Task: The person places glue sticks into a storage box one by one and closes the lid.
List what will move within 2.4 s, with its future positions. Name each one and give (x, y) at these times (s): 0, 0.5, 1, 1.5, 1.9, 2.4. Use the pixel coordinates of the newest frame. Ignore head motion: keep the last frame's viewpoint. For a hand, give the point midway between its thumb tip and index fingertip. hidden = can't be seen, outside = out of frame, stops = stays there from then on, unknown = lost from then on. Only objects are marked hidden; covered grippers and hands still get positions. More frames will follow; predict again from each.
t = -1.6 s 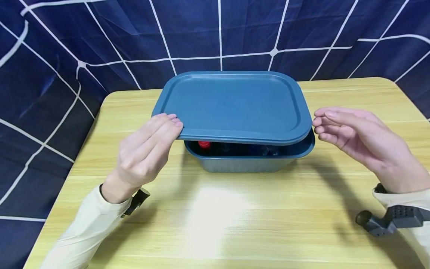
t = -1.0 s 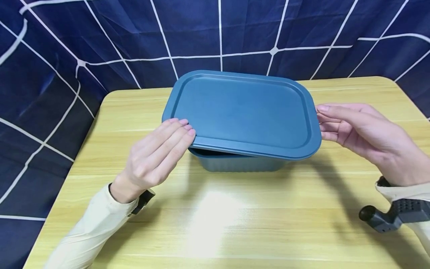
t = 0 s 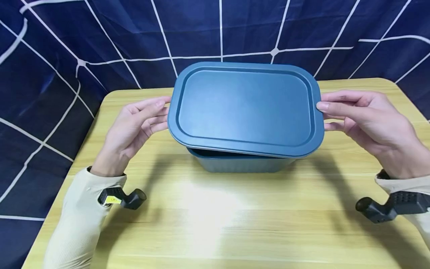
blue plastic box lid: (245, 109) (252, 114) (250, 116) (253, 118) (252, 119) hidden
left hand: (173, 101) (187, 118) (191, 120) (193, 122) (192, 123) unknown
right hand: (329, 103) (328, 103) (319, 106) stops

